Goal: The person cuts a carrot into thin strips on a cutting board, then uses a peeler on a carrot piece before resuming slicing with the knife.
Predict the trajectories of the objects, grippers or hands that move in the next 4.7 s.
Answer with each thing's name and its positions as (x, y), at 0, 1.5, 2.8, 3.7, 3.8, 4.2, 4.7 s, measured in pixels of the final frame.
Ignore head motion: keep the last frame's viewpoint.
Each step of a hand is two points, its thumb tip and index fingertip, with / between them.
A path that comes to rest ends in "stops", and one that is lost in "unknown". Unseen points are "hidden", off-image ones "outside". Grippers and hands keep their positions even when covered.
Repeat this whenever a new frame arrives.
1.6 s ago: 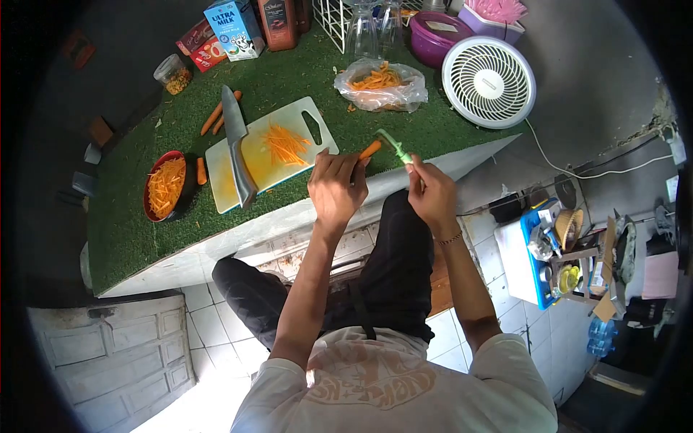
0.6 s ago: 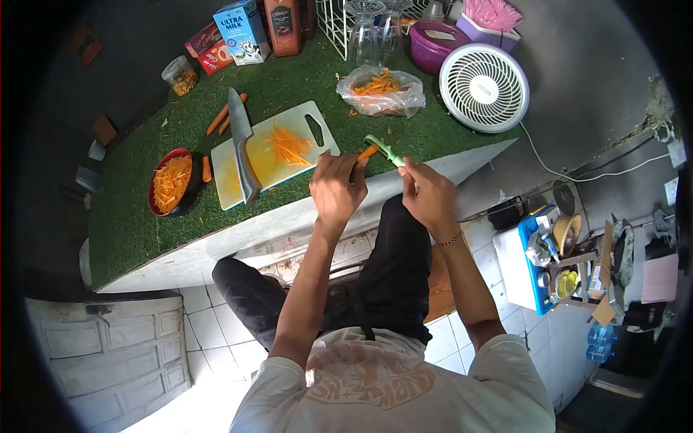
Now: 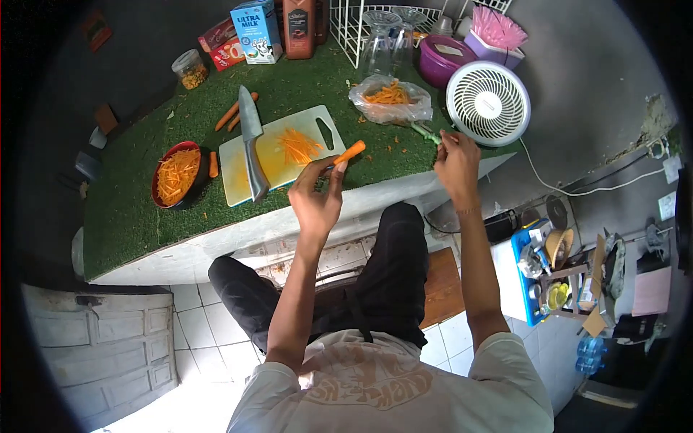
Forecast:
green vegetable peeler: (433, 137) hidden (415, 148) stops
peeled carrot piece: (349, 153) (300, 177) (285, 181) (271, 189) (269, 188) (275, 194) (221, 210)
left hand: (341, 164)/(333, 159) (291, 191)/(288, 184) (275, 194)/(273, 187) (262, 201)/(260, 195) (260, 201)/(259, 195) (264, 206)/(265, 200) (212, 222)/(210, 210)
right hand: (441, 144)/(442, 132) (388, 117)/(383, 111) (382, 156)/(377, 154) (371, 114)/(366, 113) (383, 91)/(377, 88) (402, 85)/(395, 80) (251, 163)/(269, 147)

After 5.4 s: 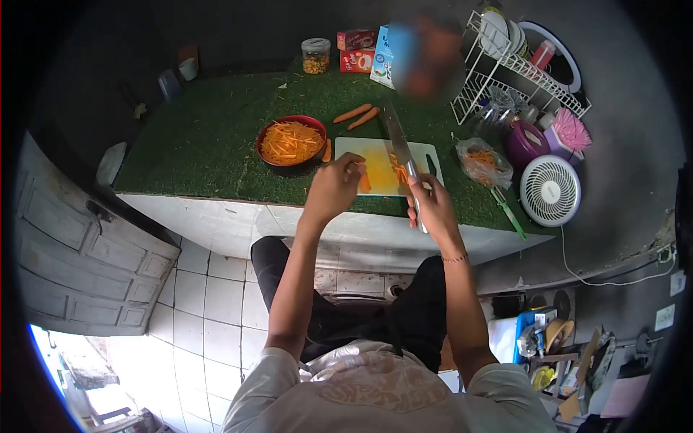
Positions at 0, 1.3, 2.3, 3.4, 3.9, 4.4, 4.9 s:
large steel kitchen knife: (404, 157) (384, 189) (376, 188) (371, 181) (385, 176) stops
left hand: (359, 168)/(359, 162) (361, 188)/(365, 179) (359, 188)/(363, 182) (361, 186)/(364, 178) (363, 186)/(367, 175) (362, 181)/(362, 172) (375, 197)/(372, 184)
right hand: (409, 179)/(409, 184) (394, 219)/(387, 221) (378, 227)/(384, 221) (372, 208)/(381, 207) (394, 210)/(392, 220) (397, 219)/(396, 226) (397, 218)/(396, 220)

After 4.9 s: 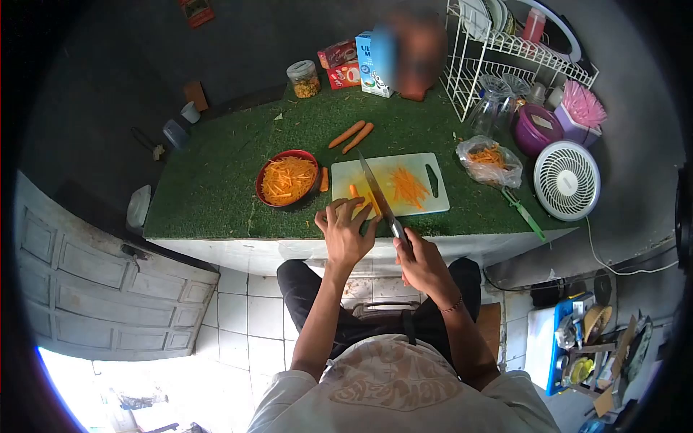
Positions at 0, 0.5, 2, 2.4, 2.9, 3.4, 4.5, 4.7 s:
right hand: (394, 241)/(397, 240) (405, 238)/(407, 233) (397, 223)/(400, 229) (400, 232)/(402, 239) (392, 241)/(401, 231) (391, 218)/(397, 222) (391, 233)/(400, 231) (402, 237)/(408, 235)

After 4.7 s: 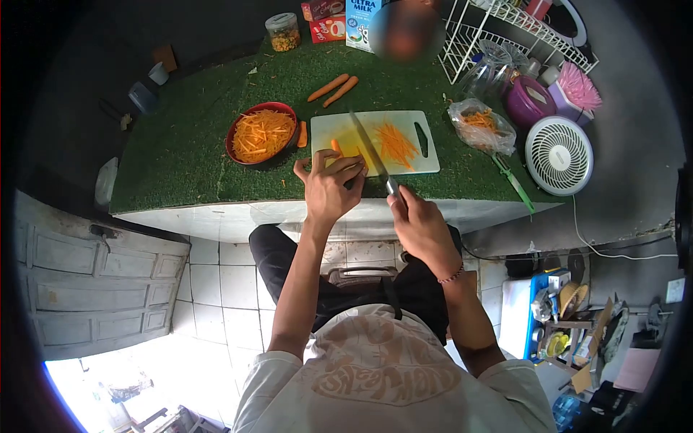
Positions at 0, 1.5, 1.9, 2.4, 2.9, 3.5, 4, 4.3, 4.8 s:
peeled carrot piece: (362, 162) (364, 166) (364, 167) (363, 166) (363, 166) (360, 158) (342, 155) (345, 154) (349, 153)
left hand: (361, 172)/(362, 164) (360, 181)/(360, 170) (360, 180)/(360, 171) (359, 181)/(361, 171) (361, 180)/(361, 171) (357, 176)/(359, 162) (363, 172)/(364, 159) (363, 164)/(364, 159) (338, 153)/(347, 145)
right hand: (391, 198)/(397, 196) (377, 209)/(386, 204) (376, 209)/(386, 204) (373, 210)/(383, 205) (377, 186)/(385, 191) (387, 186)/(390, 170) (395, 195)/(400, 198) (396, 197)/(399, 203) (399, 195)/(404, 203)

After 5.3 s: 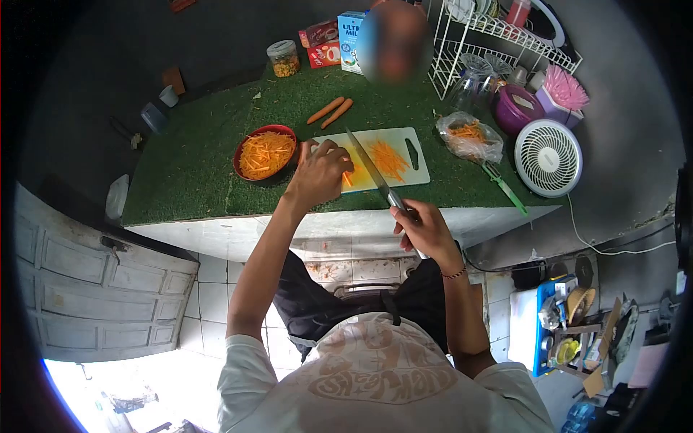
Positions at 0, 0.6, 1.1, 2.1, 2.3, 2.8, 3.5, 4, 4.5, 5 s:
large steel kitchen knife: (377, 178) (377, 177) (373, 176) (370, 180) (369, 176) (371, 168) (369, 172) (369, 175) (366, 160) (365, 169)
left hand: (340, 172)/(347, 168) (354, 176)/(355, 167) (354, 178)/(354, 167) (354, 179)/(354, 168) stops
right hand: (392, 209)/(392, 215) (391, 207)/(391, 216) (390, 210)/(390, 217) (385, 213)/(394, 218) (382, 203)/(390, 209) (385, 197)/(388, 211) (382, 206)/(385, 218) (380, 205)/(386, 220) (376, 187)/(381, 201) (376, 199)/(380, 209)

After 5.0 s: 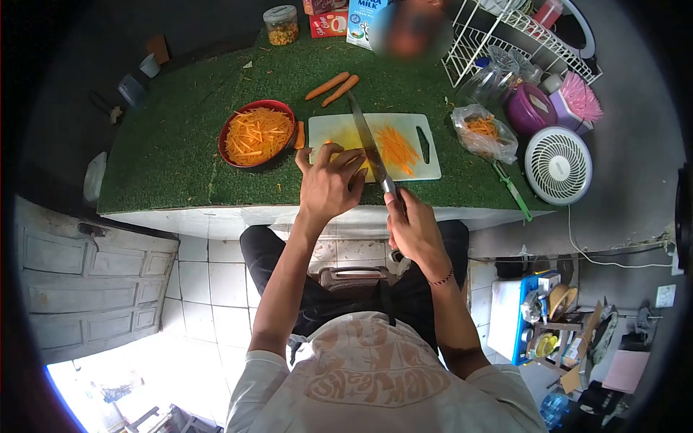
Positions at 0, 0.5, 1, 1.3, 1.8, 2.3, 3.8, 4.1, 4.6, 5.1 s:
peeled carrot piece: (365, 160) (366, 160) (365, 162) (365, 161) (364, 161) (350, 164) stops
right hand: (386, 195)/(387, 206) (380, 197)/(388, 202) (384, 202)/(389, 207) (381, 200)/(390, 204) (383, 188)/(389, 197) (386, 195)/(391, 211) (384, 198)/(387, 211) (383, 203)/(387, 214) (382, 201)/(389, 207) (379, 182)/(384, 200)

